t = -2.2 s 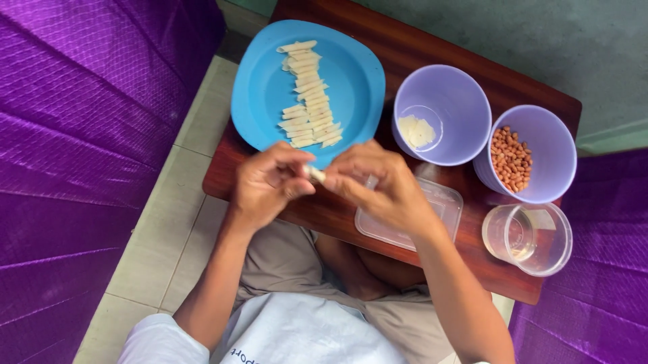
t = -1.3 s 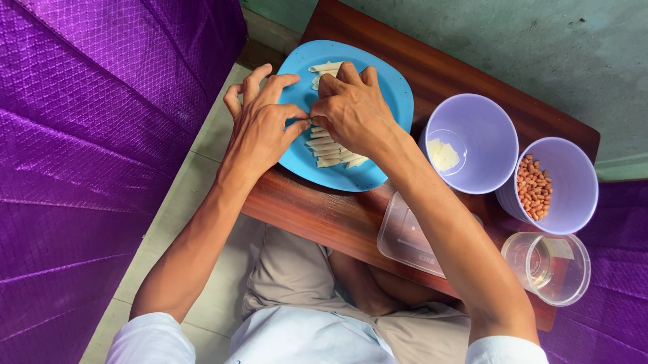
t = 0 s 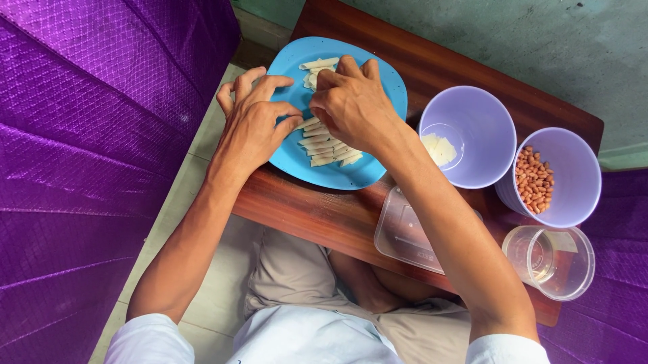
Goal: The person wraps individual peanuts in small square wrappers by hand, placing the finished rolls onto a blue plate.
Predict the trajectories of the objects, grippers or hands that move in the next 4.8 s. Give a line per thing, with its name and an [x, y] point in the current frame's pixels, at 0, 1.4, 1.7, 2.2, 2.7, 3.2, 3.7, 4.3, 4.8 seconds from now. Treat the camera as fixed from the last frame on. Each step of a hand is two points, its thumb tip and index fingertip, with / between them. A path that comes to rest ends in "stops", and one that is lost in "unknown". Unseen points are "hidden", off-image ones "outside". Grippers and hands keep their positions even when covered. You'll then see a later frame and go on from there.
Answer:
small white square wrapper: hidden hidden hidden hidden hidden hidden [435, 164] [446, 163] [458, 169]
left hand: [300, 120]/[297, 124] [474, 180]/[471, 174] [463, 181]/[456, 176] [465, 168]/[475, 164] [448, 186]/[452, 174] [438, 192]/[445, 193] [435, 164]/[435, 150] [445, 156]/[445, 157] [462, 161]/[460, 163]
right hand: [320, 105]/[326, 114] [488, 194]/[481, 176] [484, 193]/[478, 178] [490, 192]/[480, 176] [476, 193]/[473, 197] [480, 205]/[472, 190] [488, 209]/[481, 193] [513, 207]/[507, 193] [515, 206]/[509, 193]

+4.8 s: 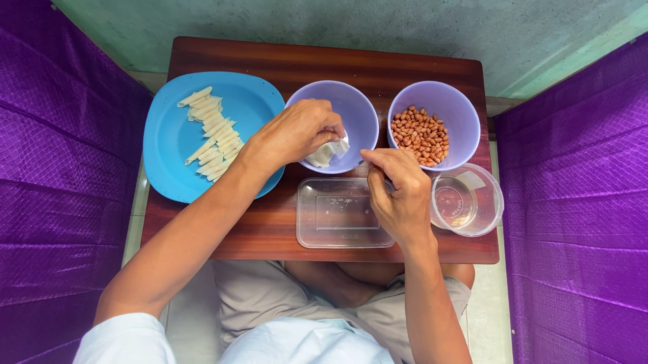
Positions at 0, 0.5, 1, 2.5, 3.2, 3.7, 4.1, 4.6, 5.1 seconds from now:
small white square wrapper: [337, 146] [335, 137] [352, 135] [351, 210] [357, 225] [352, 218] [359, 218] [346, 210] [347, 210]
left hand: [337, 138]/[337, 140] [339, 140]/[344, 126] [346, 136]/[356, 135] [345, 226]/[345, 217] [362, 227]/[360, 220] [347, 207]/[351, 217] [357, 223]/[359, 215] [346, 228]/[348, 210] [340, 215]/[341, 208]
right hand: [374, 162]/[361, 153] [353, 142]/[349, 132] [372, 150]/[375, 132] [376, 205]/[372, 200] [364, 222]/[368, 207] [358, 227]/[366, 200] [365, 216]/[377, 196] [381, 206]/[384, 194] [378, 208]/[376, 201]

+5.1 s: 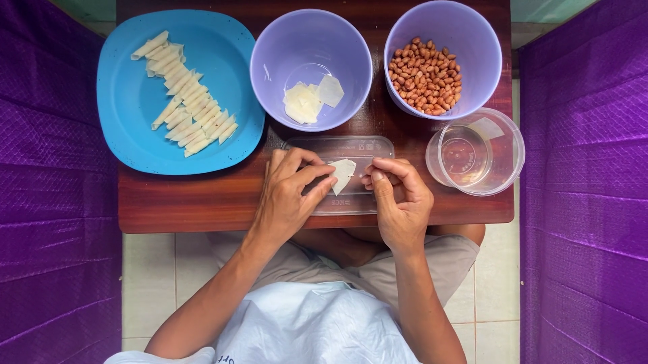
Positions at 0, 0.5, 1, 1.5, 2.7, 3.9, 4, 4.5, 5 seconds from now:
left hand: [333, 180]/[334, 172] [359, 137]/[372, 125] [404, 83]/[407, 84] [402, 93]/[402, 91] [341, 182]/[339, 172] [336, 195]/[334, 192] [335, 195]/[334, 193] [335, 191]/[332, 190] [336, 192]/[334, 187]
right hand: [376, 170]/[374, 162] [420, 149]/[415, 141] [423, 97]/[415, 90] [434, 67]/[431, 64] [372, 175]/[370, 170] [344, 185]/[342, 183] stops

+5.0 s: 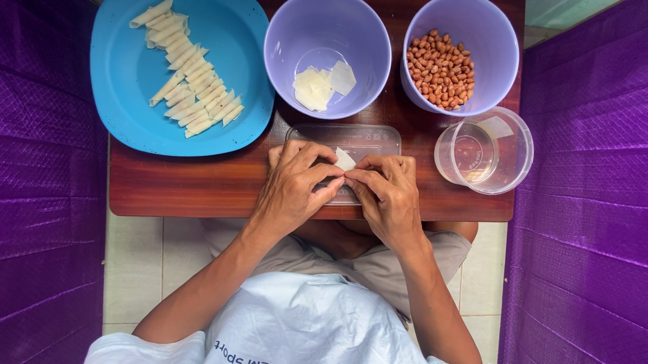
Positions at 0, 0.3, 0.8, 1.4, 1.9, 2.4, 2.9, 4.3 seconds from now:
small white square wrapper: [344, 162] [345, 164] [342, 165] [335, 160] [337, 160] [334, 158] [331, 157] [338, 177]
left hand: [341, 183]/[340, 177] [342, 182]/[338, 178] [338, 186]/[336, 173] [335, 176]/[333, 172] [336, 174]/[333, 170] [336, 172]/[333, 168] [333, 169]/[329, 167] [309, 169]/[320, 159]

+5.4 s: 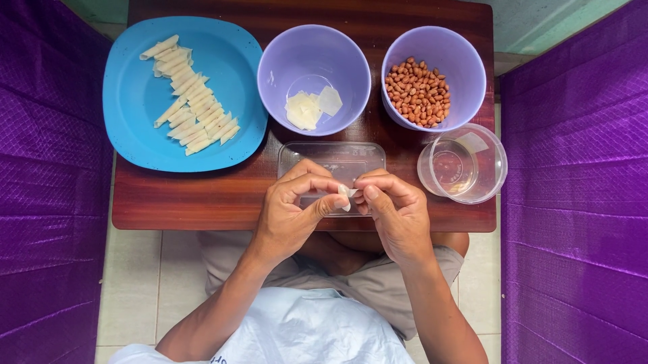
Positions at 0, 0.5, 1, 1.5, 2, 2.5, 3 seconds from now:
right hand: [367, 189]/[357, 185] [353, 195]/[354, 189] [365, 196]/[359, 193] [359, 190]/[350, 189] [357, 194]/[347, 191] [367, 186]/[357, 181] [358, 193]/[352, 187]

